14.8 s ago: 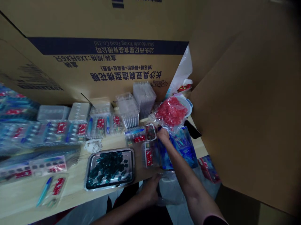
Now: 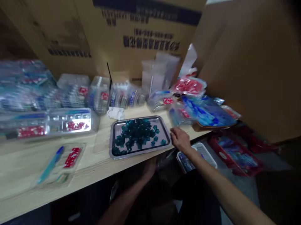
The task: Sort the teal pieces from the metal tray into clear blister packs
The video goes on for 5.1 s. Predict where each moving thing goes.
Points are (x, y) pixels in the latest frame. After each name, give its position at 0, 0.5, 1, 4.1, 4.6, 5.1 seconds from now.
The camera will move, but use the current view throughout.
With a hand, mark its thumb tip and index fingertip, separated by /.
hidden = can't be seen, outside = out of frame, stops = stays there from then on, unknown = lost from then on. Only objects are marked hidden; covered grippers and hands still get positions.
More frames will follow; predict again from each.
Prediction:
clear bag of teal pieces: hidden outside (146, 144) (141, 83) (148, 60) (138, 68)
white-handled scissors: hidden hidden hidden (192, 75) (185, 58) (164, 82)
right hand: (173, 134)/(171, 132) (218, 203)/(199, 180) (185, 151)/(157, 137) (191, 75)/(186, 89) (193, 48)/(186, 71) (155, 75)/(169, 92)

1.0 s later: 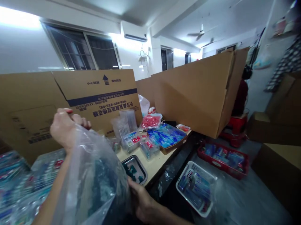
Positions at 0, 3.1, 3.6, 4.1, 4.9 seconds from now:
clear bag of teal pieces: (94, 184) (101, 147) (103, 133) (99, 138) (102, 132)
white-handled scissors: hidden (139, 125) (118, 129) (110, 144) (107, 130)
left hand: (73, 112)/(75, 114) (101, 149)/(95, 154) (92, 131)/(93, 137) (93, 146)/(89, 151) (95, 137)/(96, 144)
right hand: (128, 180)/(118, 179) (136, 126)/(139, 133) (116, 127)/(119, 135) (106, 142)/(110, 150) (105, 129)/(104, 134)

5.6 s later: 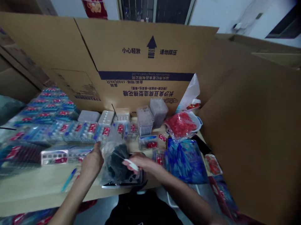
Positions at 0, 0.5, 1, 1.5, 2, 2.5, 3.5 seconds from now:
clear bag of teal pieces: (116, 160) (112, 162) (110, 162) (111, 166) (114, 165) (97, 172) outside
white-handled scissors: (129, 163) (150, 144) (162, 133) (162, 133) (162, 133) (162, 133) hidden
left hand: (99, 154)/(98, 144) (98, 150)/(101, 153) (104, 150)/(107, 149) (103, 149)/(104, 151) (102, 166)/(92, 154) (65, 178)/(74, 180) outside

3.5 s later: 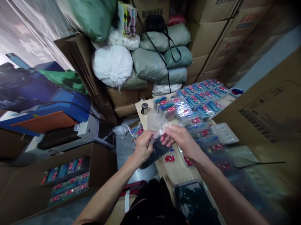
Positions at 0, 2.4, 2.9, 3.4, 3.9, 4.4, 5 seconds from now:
left hand: (154, 139)/(159, 140) (147, 167)/(150, 166) unknown
right hand: (164, 131)/(162, 137) outside outside/(173, 221) (178, 222)/(179, 217) (179, 216)/(181, 216) stops

